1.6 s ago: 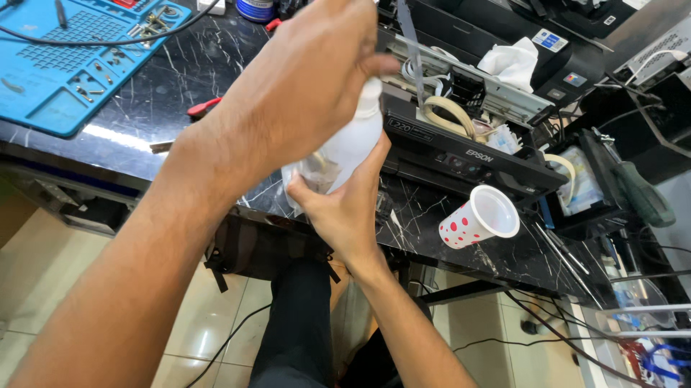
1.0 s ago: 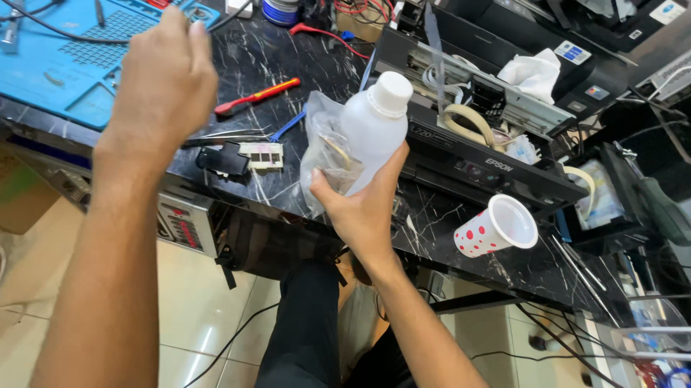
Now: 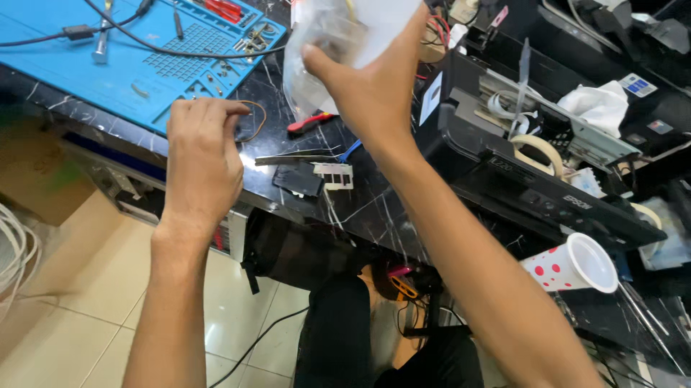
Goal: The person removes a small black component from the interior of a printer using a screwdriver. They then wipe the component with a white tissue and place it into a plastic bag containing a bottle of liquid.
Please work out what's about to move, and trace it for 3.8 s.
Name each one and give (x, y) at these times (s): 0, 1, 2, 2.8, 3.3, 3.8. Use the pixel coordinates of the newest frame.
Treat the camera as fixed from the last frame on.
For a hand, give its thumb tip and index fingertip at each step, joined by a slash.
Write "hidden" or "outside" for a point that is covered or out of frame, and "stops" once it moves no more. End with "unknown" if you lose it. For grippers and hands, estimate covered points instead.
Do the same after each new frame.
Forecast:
white plastic bottle: (378, 24) (297, 53) (311, 42) stops
clear plastic bag: (318, 52) (228, 31) (340, 130) (338, 188) (332, 190) (384, 117)
left hand: (229, 121)/(246, 113) (252, 50)/outside (260, 159)/(244, 125) (211, 252)/(203, 217) (259, 262)/(218, 226) (139, 195)/(188, 168)
right hand: (311, 50)/outside (334, 22)/(328, 8) (423, 83)/(415, 88) (453, 38)/(475, 44) (508, 92)/(502, 90) (671, 41)/(659, 37)

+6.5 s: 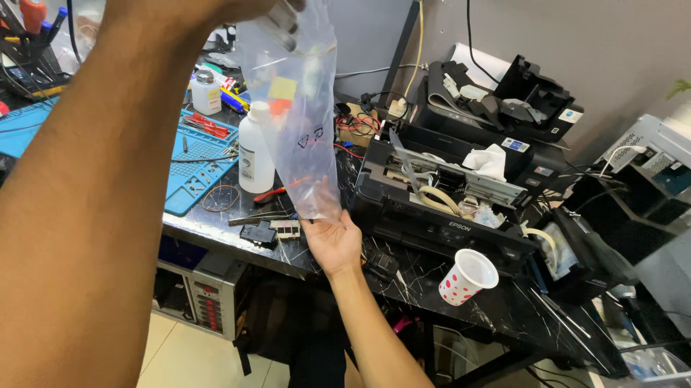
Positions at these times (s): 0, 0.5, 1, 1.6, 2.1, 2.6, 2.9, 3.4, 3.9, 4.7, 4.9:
clear plastic bag: (294, 108) (299, 111) (295, 121) (287, 137) (280, 144) (289, 149) (289, 154) (290, 170) (289, 165) (240, 153) (232, 151)
small syringe with yellowish tube: hidden hidden hidden hidden (294, 183) (304, 192) (312, 191) (313, 198) (319, 198) (370, 187) (389, 181)
right hand: (344, 209)/(331, 183) (348, 211)/(338, 183) (356, 204)/(349, 171) (380, 173)/(363, 147) (330, 196)/(325, 201) (330, 199)/(314, 189) (346, 196)/(334, 191) (341, 206)/(326, 207) (344, 210)/(326, 194) (370, 198)/(383, 173) (403, 180)/(432, 153)

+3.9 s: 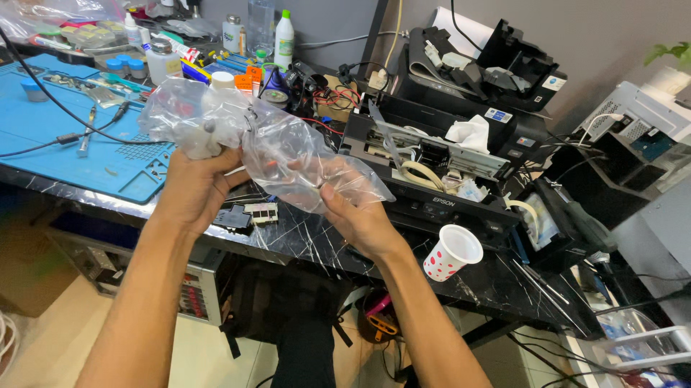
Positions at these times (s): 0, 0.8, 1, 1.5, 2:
clear plastic bag: (259, 140) (206, 129) (197, 127) (237, 148) (290, 147)
small syringe with yellowish tube: (294, 175) (350, 161) (369, 154) (331, 217) hidden
left hand: (247, 145)/(236, 122) (177, 130)/(172, 123) (163, 136)/(163, 133) (207, 160)/(208, 164) (296, 200)/(273, 159)
right hand: (322, 187)/(302, 170) (350, 173)/(363, 146) (385, 152)/(416, 122) (328, 154)/(315, 153) (253, 171)/(285, 140)

